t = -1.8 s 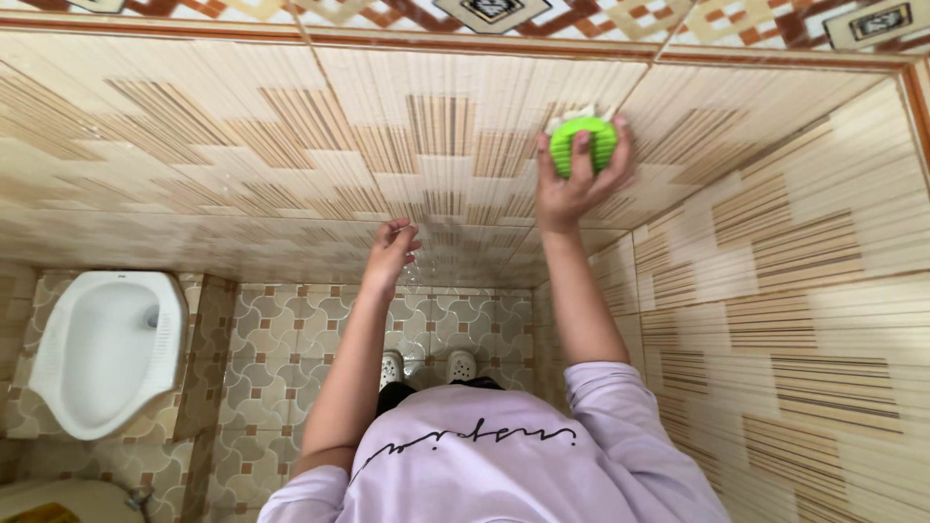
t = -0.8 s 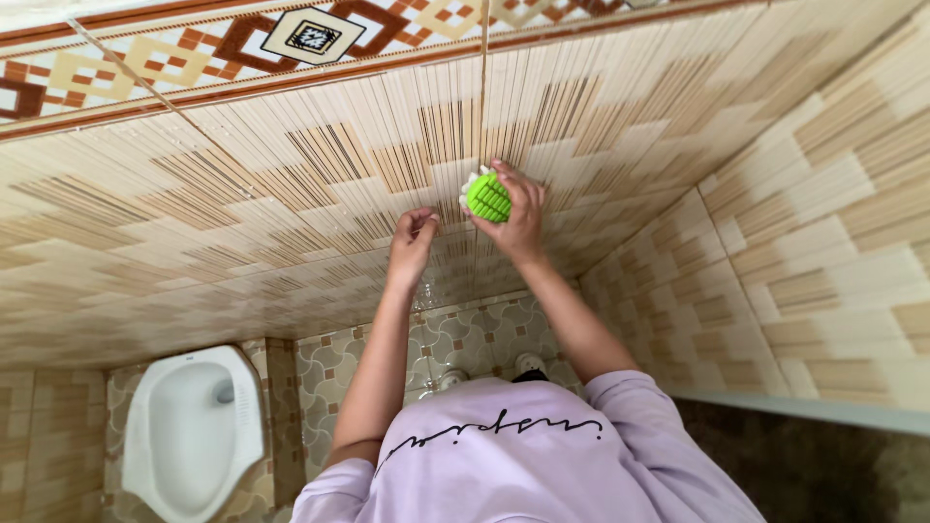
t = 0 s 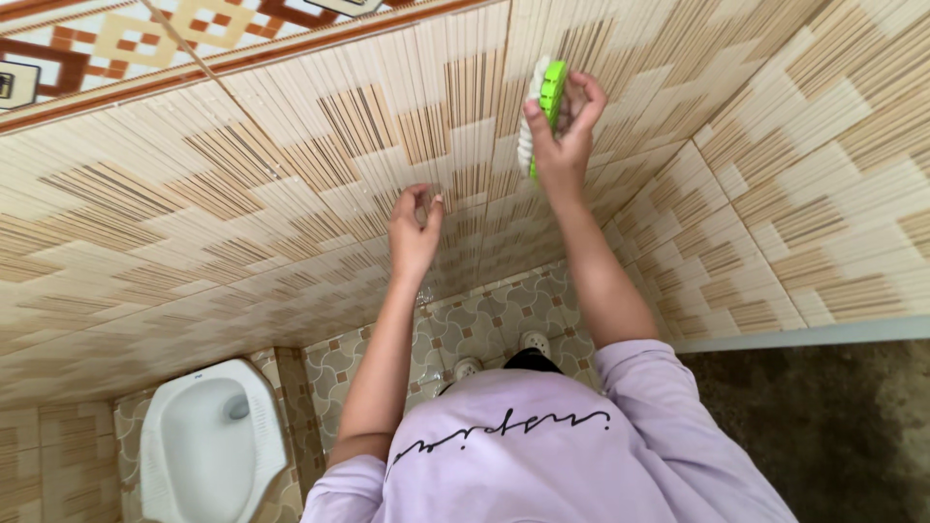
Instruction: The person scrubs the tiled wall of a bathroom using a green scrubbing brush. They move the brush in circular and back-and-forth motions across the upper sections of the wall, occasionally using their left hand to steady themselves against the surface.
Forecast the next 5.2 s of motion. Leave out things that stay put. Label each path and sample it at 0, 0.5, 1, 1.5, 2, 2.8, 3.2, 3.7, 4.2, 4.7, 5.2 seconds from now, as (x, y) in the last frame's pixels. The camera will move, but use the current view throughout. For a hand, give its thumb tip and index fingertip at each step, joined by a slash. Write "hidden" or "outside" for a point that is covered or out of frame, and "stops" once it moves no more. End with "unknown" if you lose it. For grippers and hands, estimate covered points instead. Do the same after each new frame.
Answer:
green scrubbing brush: (542, 113) outside (505, 56) outside (519, 71) (498, 54) outside (495, 80) outside (498, 76) outside
left hand: (437, 199)/(425, 188) (405, 79)/(368, 48) (433, 47)/(395, 8) (429, 50)/(394, 10) (433, 52)/(396, 12) (432, 54)/(395, 15) (434, 54)/(395, 15) (434, 54)/(397, 15) (435, 57)/(397, 17) stops
right hand: (534, 104)/(572, 75) outside (464, 57)/(511, 38) outside (481, 86)/(518, 58) (463, 72)/(492, 40) outside (463, 96)/(489, 71) outside (467, 94)/(489, 64) outside

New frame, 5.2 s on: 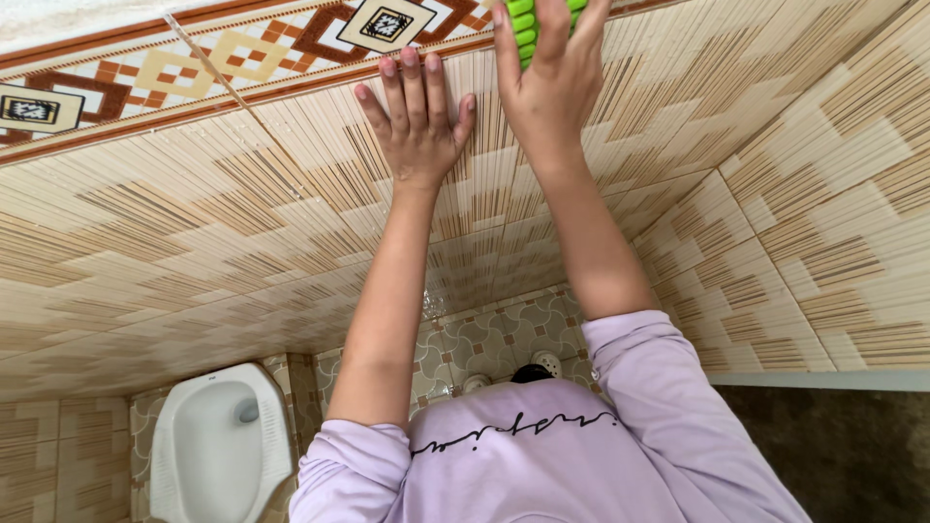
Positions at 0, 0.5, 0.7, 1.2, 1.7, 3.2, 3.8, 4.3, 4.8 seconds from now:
green scrubbing brush: (543, 17) (520, 141) (522, 146) (531, 72) (525, 129) outside (453, 30) (631, 11) (457, 104)
left hand: (463, 97)/(430, 59) (476, 154)/(435, 108) (471, 189)/(426, 145) (458, 205)/(410, 148) (459, 206)/(410, 149) (443, 221)/(402, 166) (455, 215)/(415, 162) stops
right hand: (498, 15)/outside (488, 149)/(518, 128) (493, 159)/(518, 135) (497, 88)/(534, 59) (493, 141)/(521, 118) outside (412, 51)/(439, 18) outside (430, 122)/(447, 110)

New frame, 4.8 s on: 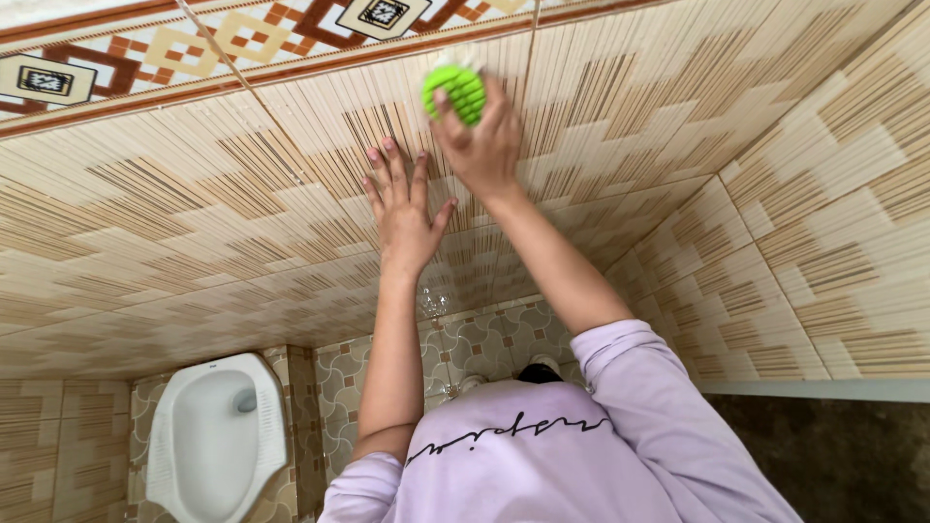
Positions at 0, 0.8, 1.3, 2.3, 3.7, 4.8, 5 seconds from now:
green scrubbing brush: (455, 94) (609, 32) (447, 123) (476, 138) (582, 122) stops
left hand: (456, 202)/(420, 150) (438, 203)/(407, 152) (443, 197)/(405, 146) (430, 199)/(398, 155) (435, 203)/(402, 153) (441, 194)/(400, 152) (442, 194)/(400, 151)
right hand: (429, 112)/(443, 98) (572, 37)/(623, 17) (431, 139)/(437, 133) (450, 148)/(464, 143) (549, 124)/(587, 115) (550, 134)/(580, 128) (553, 135)/(585, 128)

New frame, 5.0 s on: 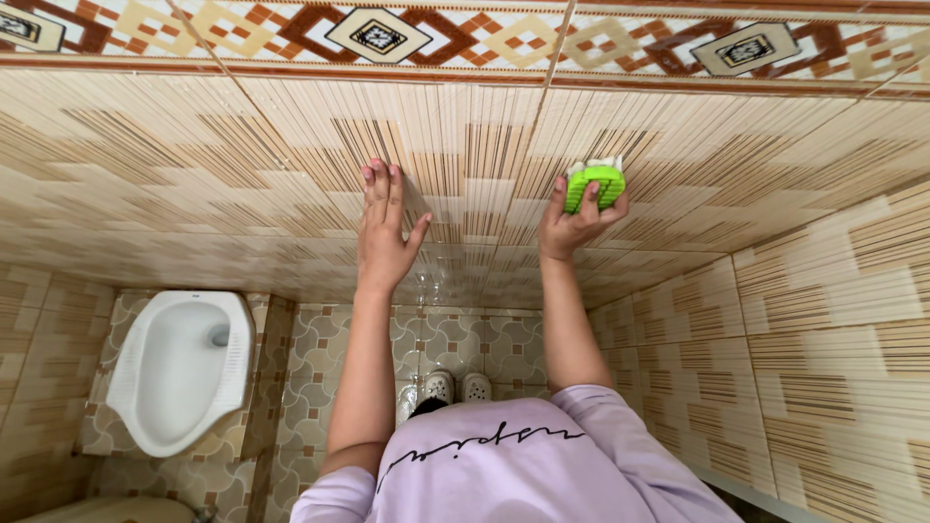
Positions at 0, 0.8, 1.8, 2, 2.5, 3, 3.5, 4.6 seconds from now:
green scrubbing brush: (594, 186) (450, 219) (425, 221) (442, 221) (530, 225) (443, 234) (526, 244) (482, 253)
left hand: (428, 215)/(392, 164) (420, 231)/(393, 175) (398, 236)/(392, 186) (391, 233)/(390, 187) unknown
right hand: (560, 183)/(590, 189) (434, 230)/(442, 228) (416, 221)/(418, 223) (433, 221)/(433, 224) (509, 219)/(528, 227) (428, 232)/(436, 236) (505, 236)/(537, 242) (490, 247)/(515, 254)

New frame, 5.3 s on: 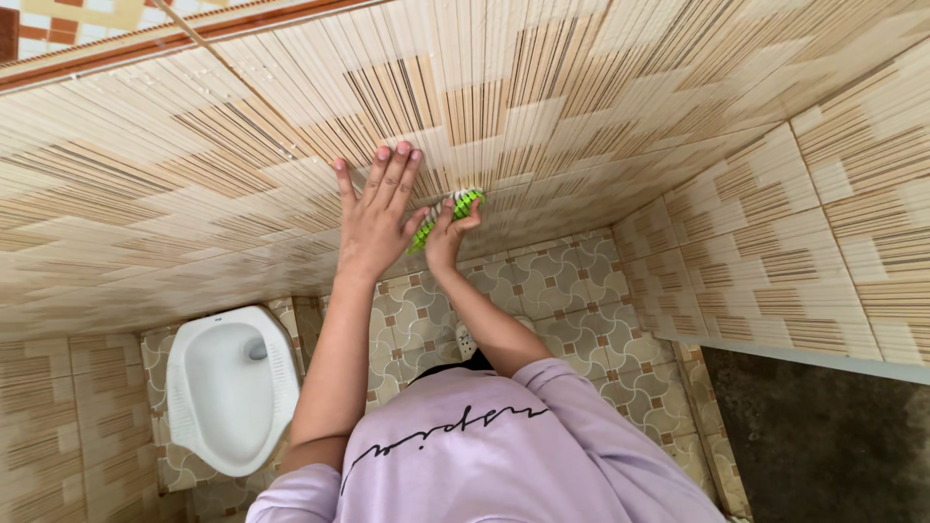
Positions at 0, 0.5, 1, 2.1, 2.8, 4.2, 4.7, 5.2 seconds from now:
green scrubbing brush: (445, 216) (527, 193) (459, 205) (575, 210) (559, 204) (401, 75) outside outside
left hand: (426, 209)/(414, 152) (421, 209)/(412, 153) (429, 212)/(411, 152) (455, 222)/(420, 158) (509, 241)/(479, 190) (405, 219)/(343, 174) (353, 216)/(286, 167) (345, 190)/(284, 145)
right hand: (450, 201)/(478, 197) (551, 181)/(566, 184) (468, 189)/(504, 188) (604, 193)/(597, 192) (553, 187)/(571, 161) (380, 100)/(368, 87) outside (237, 24)/outside

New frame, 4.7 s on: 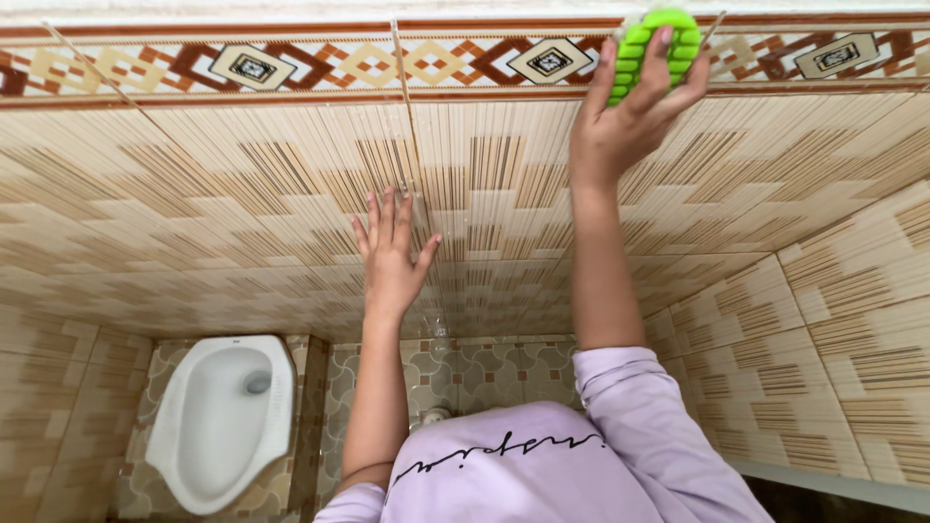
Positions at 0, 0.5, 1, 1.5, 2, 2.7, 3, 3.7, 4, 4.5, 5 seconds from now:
green scrubbing brush: (652, 55) (469, 85) (647, 92) (651, 99) (581, 112) (695, 134) (705, 134) (441, 162) (488, 139) (580, 66) (404, 117)
left hand: (440, 238)/(405, 193) (438, 219)/(408, 179) (437, 228)/(406, 186) (441, 221)/(408, 186) (449, 213)/(410, 186) (449, 219)/(406, 187) (452, 217)/(407, 188) (447, 222)/(406, 184) (434, 241)/(399, 198) (390, 245)/(352, 209) (398, 237)/(368, 195)
right hand: (605, 55)/(660, 34) (428, 98)/(445, 79) (613, 84)/(662, 68) (616, 91)/(665, 85) (542, 106)/(576, 98) (665, 125)/(711, 120) (679, 126)/(723, 129) (418, 178)/(419, 161) (460, 145)/(467, 136) (539, 64)/(585, 45) (376, 134)/(376, 118)

